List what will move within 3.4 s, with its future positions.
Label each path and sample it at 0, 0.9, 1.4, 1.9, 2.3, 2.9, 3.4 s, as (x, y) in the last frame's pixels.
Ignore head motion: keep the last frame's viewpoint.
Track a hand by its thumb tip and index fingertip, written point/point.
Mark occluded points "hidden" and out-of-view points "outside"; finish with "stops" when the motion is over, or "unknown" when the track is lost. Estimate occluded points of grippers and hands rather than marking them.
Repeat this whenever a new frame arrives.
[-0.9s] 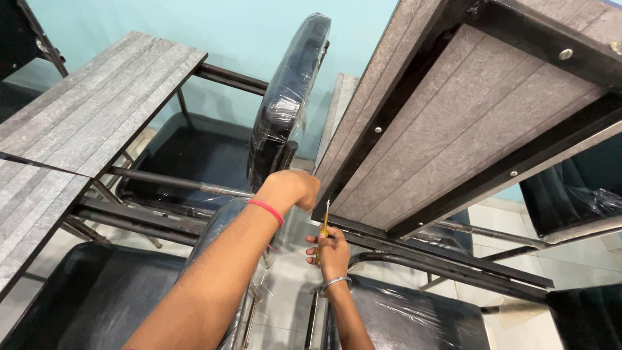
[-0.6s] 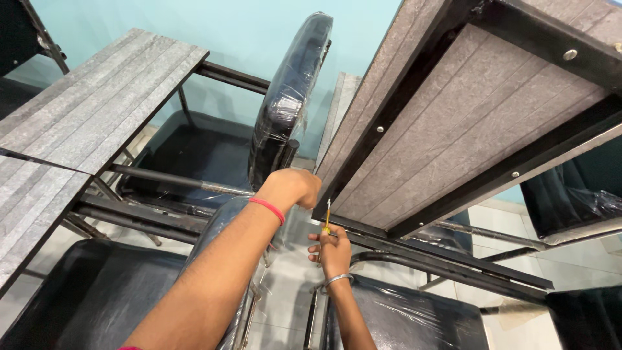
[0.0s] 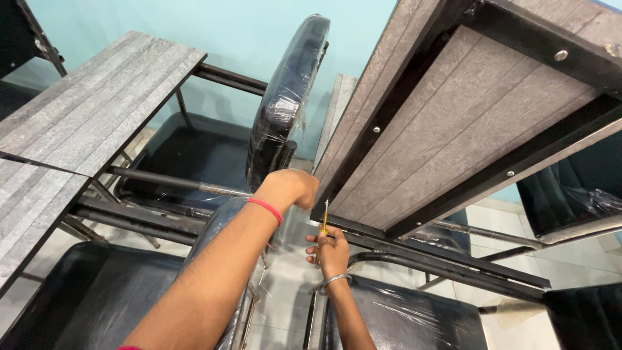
right hand: (322, 233)/(321, 228) (322, 228)/(313, 231) (322, 228)/(314, 234) (326, 227)/(316, 225) (321, 226)/(322, 233) (327, 223)/(319, 227) (318, 221)/(319, 232)

